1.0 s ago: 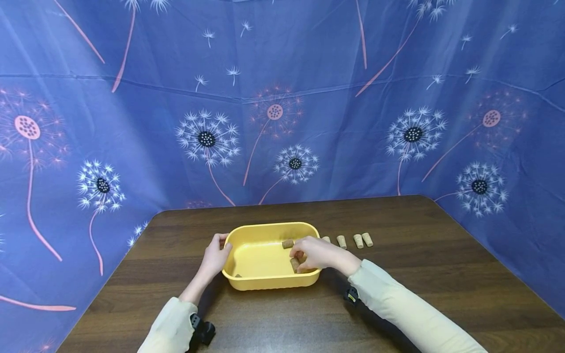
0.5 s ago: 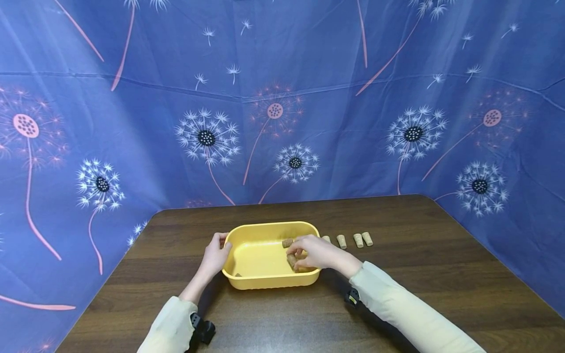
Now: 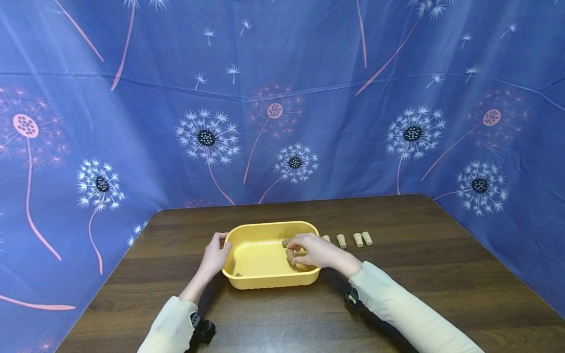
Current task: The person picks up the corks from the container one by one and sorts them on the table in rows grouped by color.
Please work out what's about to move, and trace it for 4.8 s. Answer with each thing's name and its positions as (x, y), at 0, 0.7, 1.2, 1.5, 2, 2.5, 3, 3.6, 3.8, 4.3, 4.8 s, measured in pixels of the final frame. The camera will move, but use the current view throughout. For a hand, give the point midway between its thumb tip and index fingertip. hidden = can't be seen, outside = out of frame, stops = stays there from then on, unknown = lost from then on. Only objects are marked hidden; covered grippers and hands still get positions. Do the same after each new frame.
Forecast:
brown cork: (290, 255) (289, 252) (293, 245) (300, 236) (313, 230) (323, 235) (330, 242) (331, 254) (332, 258) stops
right hand: (294, 259) (293, 255) (298, 248) (305, 238) (319, 232) (330, 236) (336, 244) (338, 258) stops

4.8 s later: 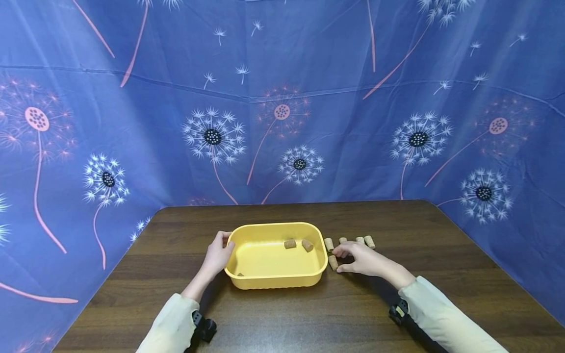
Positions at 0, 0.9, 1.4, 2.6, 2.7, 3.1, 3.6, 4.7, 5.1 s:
right hand: (341, 264) (341, 265) (342, 264) (340, 239) (336, 237) (315, 236) (291, 247) (256, 265) (255, 274)

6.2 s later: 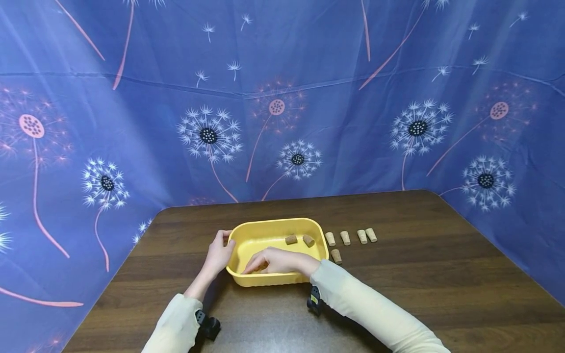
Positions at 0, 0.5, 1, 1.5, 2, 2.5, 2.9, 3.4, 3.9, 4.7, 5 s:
brown cork: (245, 272) (251, 268) (255, 267) (257, 265) (259, 262) (267, 252) (274, 244) (285, 243) (298, 244) (309, 239) (319, 236)
right hand: (253, 279) (255, 270) (260, 269) (261, 270) (263, 266) (270, 254) (277, 247) (289, 246) (303, 247) (317, 241) (324, 239)

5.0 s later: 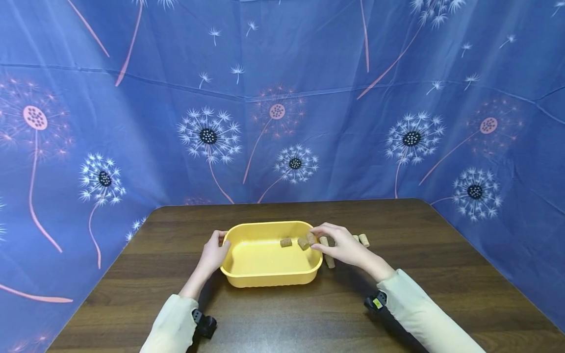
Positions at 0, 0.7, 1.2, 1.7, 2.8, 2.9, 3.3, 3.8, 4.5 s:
brown cork: (312, 238) (329, 239) (338, 247) (341, 252) (343, 257) stops
right hand: (317, 241) (335, 242) (344, 248) (348, 255) (351, 260) (351, 260) (351, 259) (355, 257) (351, 245)

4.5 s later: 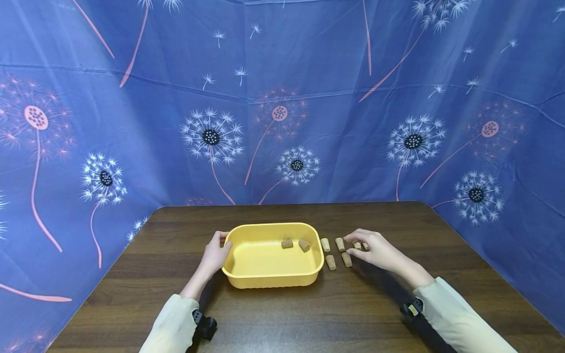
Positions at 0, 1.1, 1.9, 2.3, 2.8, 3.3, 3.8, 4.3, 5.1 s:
right hand: (353, 247) (316, 241) (297, 242) (290, 242) (288, 243) (288, 247) (288, 252) (287, 255) (289, 258)

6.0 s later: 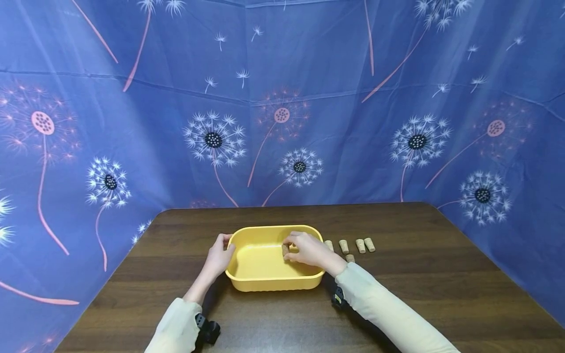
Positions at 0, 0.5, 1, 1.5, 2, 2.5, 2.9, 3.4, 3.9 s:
brown cork: (286, 252) (285, 250) (282, 245) (291, 238) (299, 236) (310, 232) (320, 233) (334, 236) (344, 242)
right hand: (289, 255) (287, 253) (286, 249) (294, 242) (303, 238) (314, 234) (324, 235) (339, 238) (350, 244)

